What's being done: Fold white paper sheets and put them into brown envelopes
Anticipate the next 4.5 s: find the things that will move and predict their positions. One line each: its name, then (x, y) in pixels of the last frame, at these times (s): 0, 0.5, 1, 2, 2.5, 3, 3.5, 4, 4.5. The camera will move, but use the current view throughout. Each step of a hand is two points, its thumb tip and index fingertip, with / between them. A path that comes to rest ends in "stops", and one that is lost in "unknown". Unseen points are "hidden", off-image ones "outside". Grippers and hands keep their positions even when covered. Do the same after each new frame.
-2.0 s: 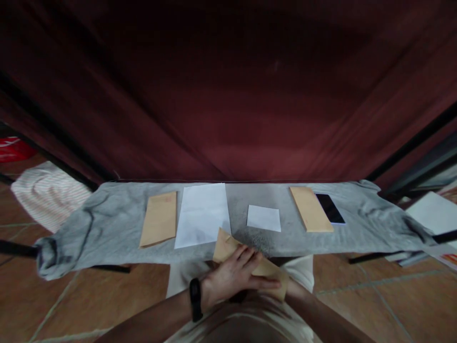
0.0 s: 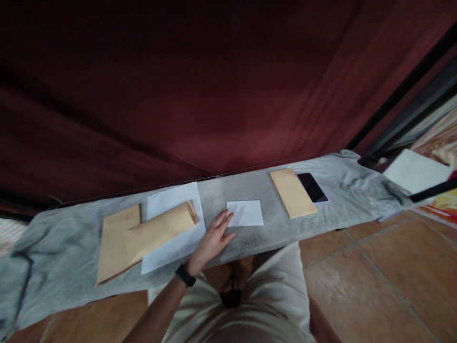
folded white paper: (244, 213) (245, 212) (244, 213) (243, 213) (245, 213) (245, 213) (246, 213) (235, 215) (235, 220)
left hand: (232, 233)/(233, 215) (243, 220)/(242, 206) (237, 220)/(234, 205) (231, 221)/(228, 207) (238, 220)/(234, 206) (237, 221)/(230, 207) (236, 221)/(229, 206) (233, 222)/(230, 206) (234, 230)/(231, 215)

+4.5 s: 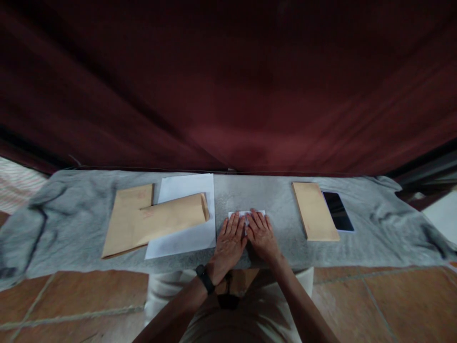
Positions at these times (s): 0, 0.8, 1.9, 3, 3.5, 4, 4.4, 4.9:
brown envelope: (165, 219) (168, 219) (190, 223) (189, 224) (191, 225) (201, 226) (209, 228) (213, 227)
left hand: (244, 237)/(244, 219) (192, 233)/(190, 199) (206, 234)/(213, 203) (207, 235)/(212, 204) (208, 236)/(215, 205) (216, 238)/(223, 207) (222, 240)/(231, 210) (227, 238)/(237, 211)
right hand: (250, 229)/(247, 216) (249, 229)/(249, 215) (257, 224)/(267, 216) (263, 225)/(257, 225) (261, 226)/(255, 230) (252, 227)/(252, 236) (243, 228)/(240, 236) (240, 228)/(236, 231)

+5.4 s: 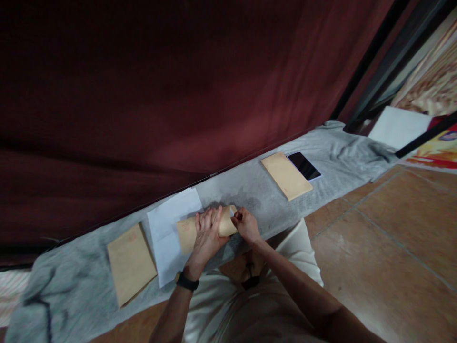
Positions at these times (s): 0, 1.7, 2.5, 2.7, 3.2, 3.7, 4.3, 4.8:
brown envelope: (206, 230) (223, 201) (224, 209) stops
left hand: (226, 233)/(220, 208) (226, 220)/(224, 217) (221, 225)/(218, 212) (227, 203)/(224, 190) (233, 198)/(230, 187) (238, 219)/(238, 206) (246, 236)/(240, 218) (246, 237)/(241, 223)
right hand: (234, 219)/(235, 219) (234, 219)/(237, 218) (242, 227)/(235, 216) (241, 226)/(235, 215) (242, 227)/(234, 215) (244, 226)/(238, 221) stops

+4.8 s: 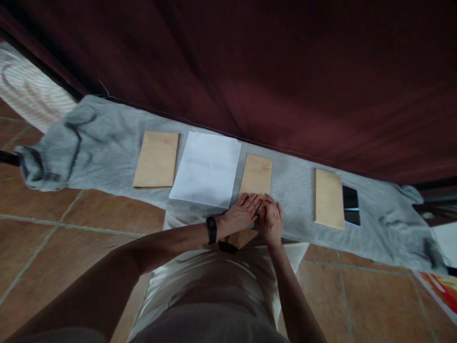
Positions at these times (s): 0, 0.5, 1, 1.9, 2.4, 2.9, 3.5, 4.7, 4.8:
left hand: (257, 217)/(260, 203) (254, 217)/(261, 205) (251, 215)/(258, 205) (249, 219)/(256, 208) (249, 219)/(255, 208) (247, 221)/(253, 212) (248, 219)/(257, 209) stops
right hand: (264, 210)/(260, 203) (263, 211)/(260, 203) (268, 204)/(262, 194) (250, 168)/(249, 157) (245, 186)/(242, 175) (247, 199)/(241, 189) (250, 183)/(248, 172) (253, 188)/(253, 176) (254, 190)/(253, 178)

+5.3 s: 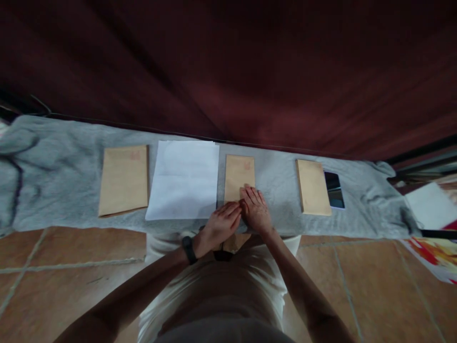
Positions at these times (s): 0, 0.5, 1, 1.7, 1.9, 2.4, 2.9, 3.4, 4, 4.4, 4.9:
left hand: (238, 216)/(243, 209) (254, 181)/(252, 166) (251, 179)/(248, 165) (241, 207)/(246, 192) (241, 215)/(246, 198) (241, 218)/(246, 210) (242, 217)/(247, 210) (239, 216)/(245, 211) (238, 218)/(244, 215) (236, 216)/(243, 214) (237, 212)/(244, 207)
right hand: (243, 204)/(241, 190) (244, 209)/(243, 197) (245, 211)/(243, 196) (247, 212)/(242, 201) (249, 212)/(243, 201) (249, 212)/(243, 202) (249, 211)/(243, 202) (250, 209)/(246, 197) (250, 208)/(247, 197) (249, 209)/(245, 197) (246, 194)/(239, 189)

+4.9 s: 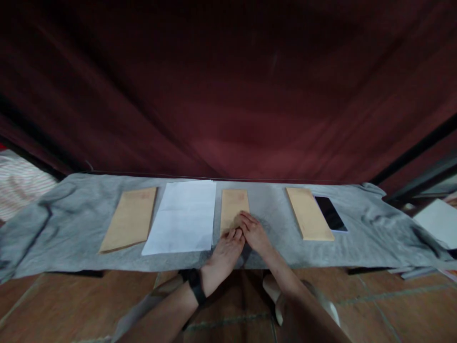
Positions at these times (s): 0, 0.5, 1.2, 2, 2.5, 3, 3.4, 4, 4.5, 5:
left hand: (235, 243)/(243, 237) (236, 243)/(243, 232) (236, 243)/(241, 237) (242, 209)/(242, 199) (236, 212)/(233, 201) (234, 248)/(238, 226) (231, 240)/(236, 230) (228, 239)/(236, 236) (227, 236)/(230, 238) (240, 263)/(241, 241)
right hand: (243, 222)/(236, 218) (244, 228)/(240, 217) (236, 224)/(230, 216) (236, 229)/(236, 213) (244, 229)/(240, 216) (249, 247)/(242, 231) (248, 237)/(245, 234) (231, 246)/(230, 228) (238, 258)/(243, 234) (241, 255)/(241, 235)

